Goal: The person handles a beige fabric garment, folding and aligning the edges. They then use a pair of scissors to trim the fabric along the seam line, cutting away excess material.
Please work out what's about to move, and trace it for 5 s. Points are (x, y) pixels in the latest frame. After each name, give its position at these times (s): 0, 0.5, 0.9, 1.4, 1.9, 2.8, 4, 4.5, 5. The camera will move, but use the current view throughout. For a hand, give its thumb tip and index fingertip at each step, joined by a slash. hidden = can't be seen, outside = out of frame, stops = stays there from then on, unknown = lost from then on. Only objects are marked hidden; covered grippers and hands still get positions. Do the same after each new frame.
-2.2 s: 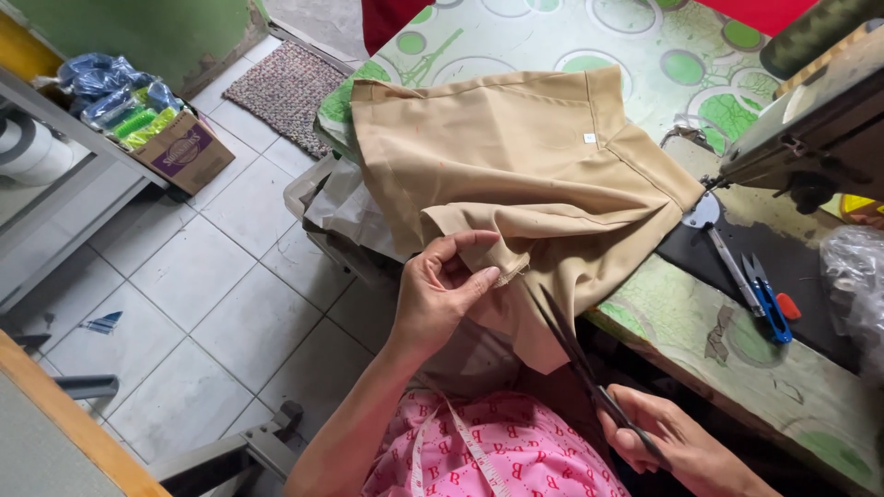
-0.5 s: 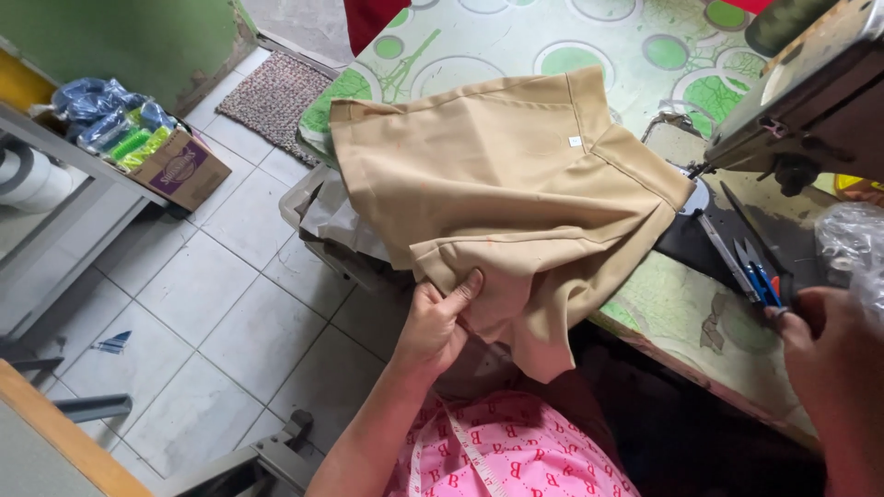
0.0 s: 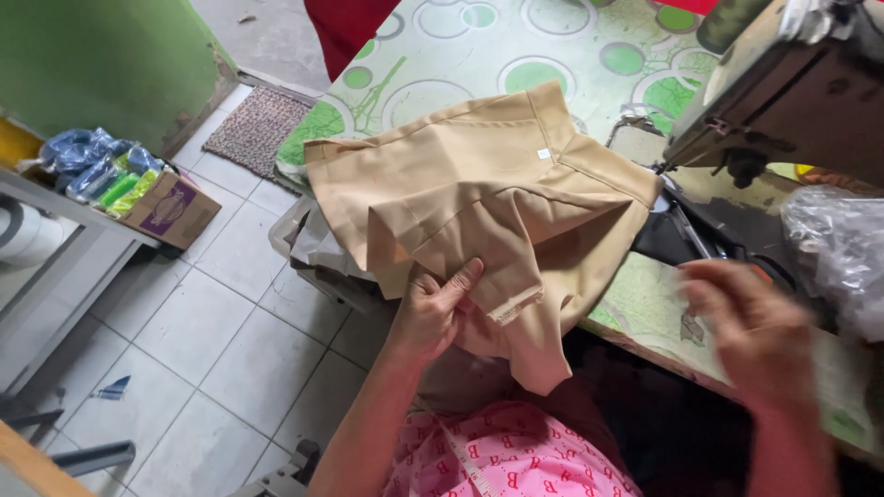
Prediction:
beige fabric shorts: (483, 214) (487, 202) (507, 213) (490, 217) (493, 233) (487, 229) (503, 220) stops
left hand: (478, 263)/(484, 245) (487, 249)/(493, 230) (455, 212)/(454, 214) (474, 339)/(469, 334) (500, 318)/(496, 270) (561, 297)/(569, 252) (555, 347)/(546, 305) (554, 298)/(566, 286) (575, 308)/(583, 304)
right hand: (689, 293)/(685, 275) (537, 255)/(533, 242) (592, 210)/(600, 196) (618, 255)/(633, 236) (656, 254)/(666, 247) (658, 317)/(668, 303) (613, 322)/(612, 311) (628, 294)/(624, 287) (612, 306)/(604, 293)

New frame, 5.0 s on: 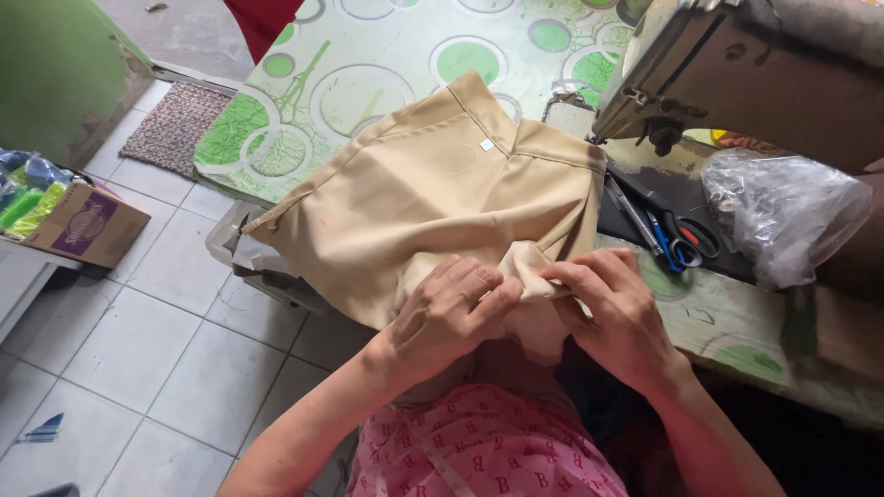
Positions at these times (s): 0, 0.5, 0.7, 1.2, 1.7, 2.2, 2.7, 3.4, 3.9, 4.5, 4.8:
left hand: (514, 290)/(522, 285) (509, 277)/(501, 277) (494, 289)/(480, 262) (487, 270)/(487, 264) (491, 261)/(492, 257) (497, 250)/(496, 256) (498, 318)/(505, 295) (504, 319)/(509, 293) (510, 287)/(521, 275) (522, 298)/(516, 277) (507, 260)/(510, 248)
right hand: (553, 283)/(544, 271) (557, 277)/(539, 261) (568, 260)/(548, 250) (562, 265)/(549, 244) (532, 255)/(530, 241) (545, 248)/(536, 242) (546, 300)/(535, 289) (540, 310)/(533, 295) (551, 292)/(540, 280) (542, 272)/(534, 272) (563, 263)/(563, 231)

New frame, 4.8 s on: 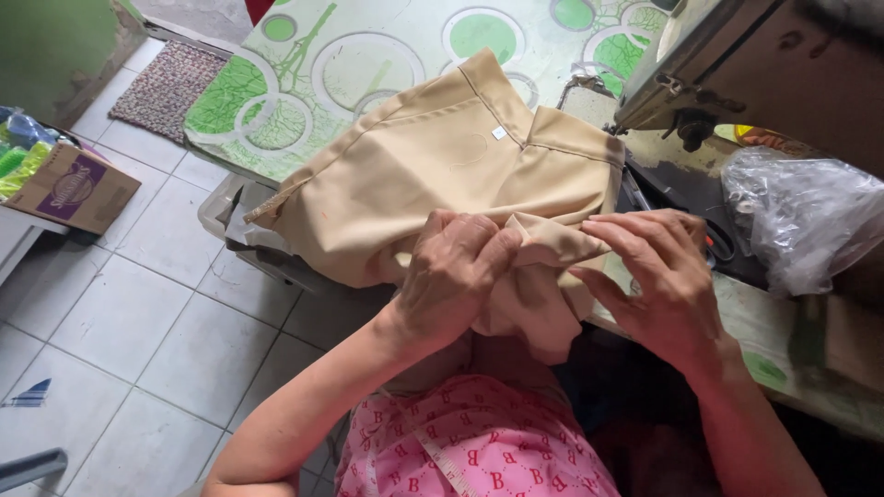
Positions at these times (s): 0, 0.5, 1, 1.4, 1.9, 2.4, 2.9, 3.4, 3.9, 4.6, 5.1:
beige fabric shorts: (449, 196) (450, 199) (455, 211) (457, 217) (460, 213) (460, 209) (465, 206) (468, 221) (447, 220) (422, 168) (430, 165)
left hand: (517, 253)/(522, 240) (490, 259)/(497, 241) (450, 215)/(448, 195) (359, 172)/(378, 165) (348, 169)/(356, 171) (331, 199)/(345, 192) (276, 205)/(288, 180) (246, 234)/(277, 249) (293, 187)/(296, 201) (387, 201)/(387, 206) (462, 318)/(460, 256)
right hand: (577, 259)/(580, 225) (564, 234)/(552, 229) (575, 228)/(566, 222) (594, 224)/(589, 227) (598, 243)/(594, 237) (591, 250)/(582, 238) (634, 284)/(622, 259) (599, 286)/(583, 251) (523, 162)/(523, 146) (535, 115)/(533, 84) (476, 164)/(476, 137)

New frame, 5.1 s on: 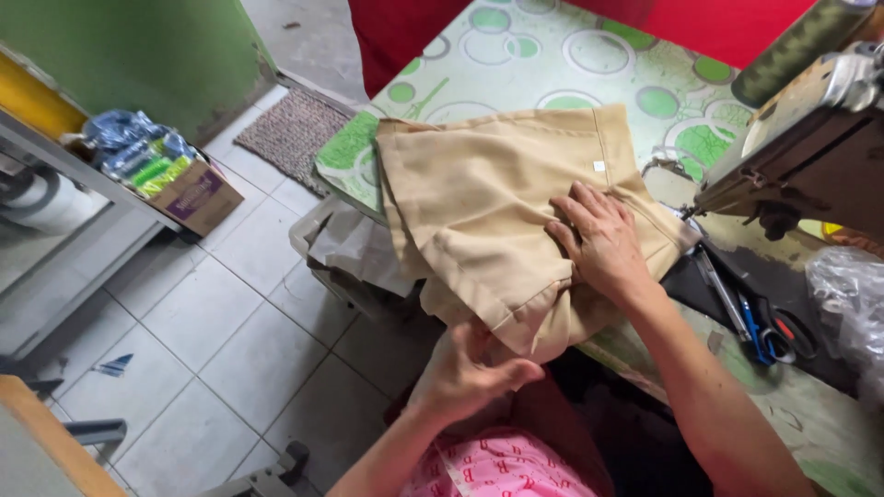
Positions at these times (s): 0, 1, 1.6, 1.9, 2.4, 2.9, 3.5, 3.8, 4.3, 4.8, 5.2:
beige fabric shorts: (514, 221) (525, 213) (536, 217) (540, 216) (547, 216) (528, 218) (526, 218) (529, 218) (526, 217) (524, 222) (538, 230)
large black scissors: (756, 304) (756, 304) (756, 304) (756, 304) (756, 304) (751, 296) (665, 452) (581, 420) (577, 396) (722, 410) (788, 357)
left hand: (530, 356)/(533, 302) (508, 256)/(516, 237) (515, 286)/(490, 212) (516, 299)/(487, 222) (512, 288)/(509, 251) (500, 299)/(497, 251) (500, 295)/(505, 266) (502, 302)/(500, 262) (512, 314)/(504, 265) (431, 270)/(453, 214) (501, 143)/(513, 138)
right hand: (551, 226)/(554, 202) (554, 219)/(550, 217) (651, 298)/(641, 284) (769, 420)/(765, 408) (809, 390)/(814, 365) (772, 339)/(768, 328) outside (593, 468)/(598, 477) (590, 441)/(593, 453) (739, 472)/(736, 453) (786, 395)/(801, 386)

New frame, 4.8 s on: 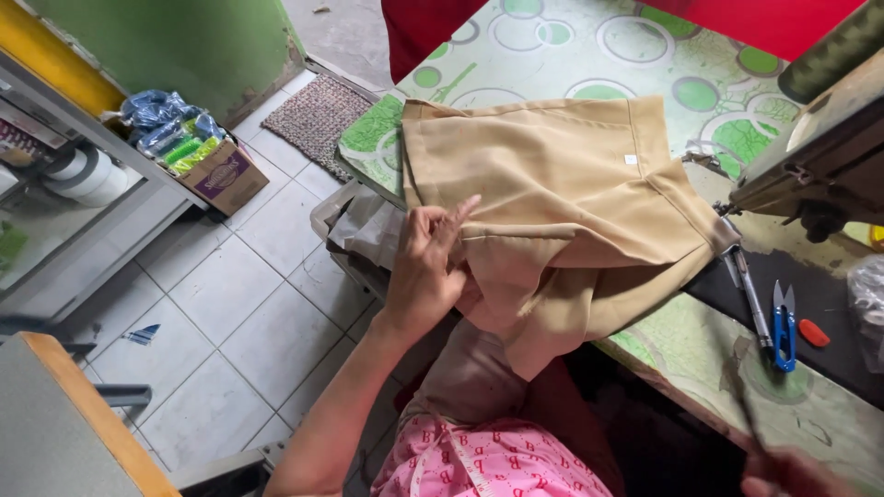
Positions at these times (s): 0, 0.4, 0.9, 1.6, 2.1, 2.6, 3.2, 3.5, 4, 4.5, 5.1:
beige fabric shorts: (552, 214) (567, 222) (565, 215) (524, 92) (572, 149) (573, 138) (604, 116) (585, 132) (571, 153) (569, 156) (562, 168)
large black scissors: (749, 421) (827, 370) (804, 339) stops
left hand: (453, 259)/(479, 202) (534, 130)/(548, 124) (510, 54)/(548, 42) outside (443, 123)/(445, 135) (468, 113)/(453, 106) (455, 16)/(464, 8) (487, 28)/(498, 30) (464, 68)/(469, 65) (520, 245)/(507, 216) (451, 291)/(451, 278)
right hand: (762, 486)/(760, 467) (821, 410)/(838, 403) (743, 346)/(734, 338) outside (618, 64)/(604, 57) (576, 275)/(565, 250) (621, 307)/(597, 282) (572, 310)/(559, 288) (615, 206)/(597, 172) (618, 209)/(611, 177) (584, 241)/(578, 230)

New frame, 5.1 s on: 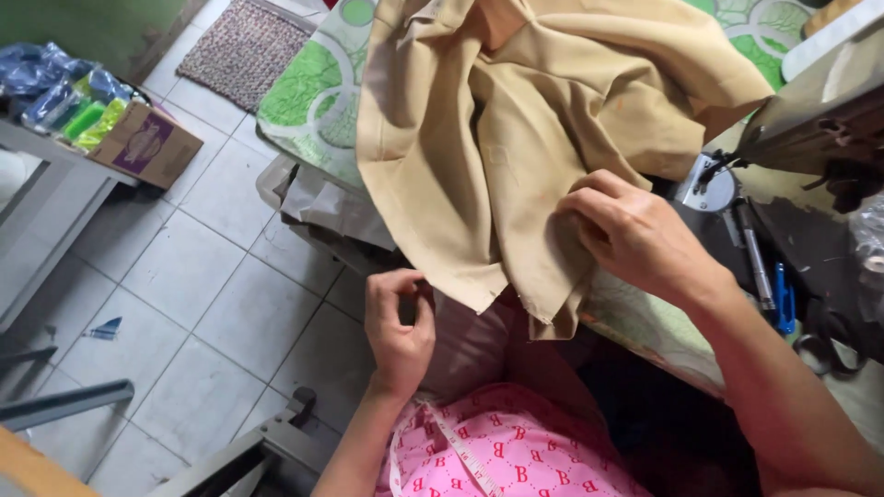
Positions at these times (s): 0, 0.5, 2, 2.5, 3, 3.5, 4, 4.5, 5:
beige fabric shorts: (539, 131) (532, 139) (534, 151) (532, 153) (531, 155) (529, 156) (533, 159) (533, 165) (535, 167)
large black scissors: (811, 304) (811, 304) (667, 380) (591, 379) (572, 361) (566, 358) (567, 365) (554, 360) (544, 351)
left hand: (421, 290)/(419, 277) (480, 293)/(470, 287) (484, 299)/(470, 286) (486, 300)/(467, 282) (489, 299)/(466, 280) (496, 305)/(473, 285) (500, 321)/(476, 298) (502, 334)/(476, 309) (484, 314)/(469, 303)
right hand: (570, 221)/(562, 210) (543, 291)/(510, 251) (683, 443)/(682, 450) (625, 432)/(653, 443) (588, 398)/(620, 413) (583, 402)/(614, 409) (583, 409)/(614, 421) (572, 409)/(600, 419) (563, 401)/(587, 412)

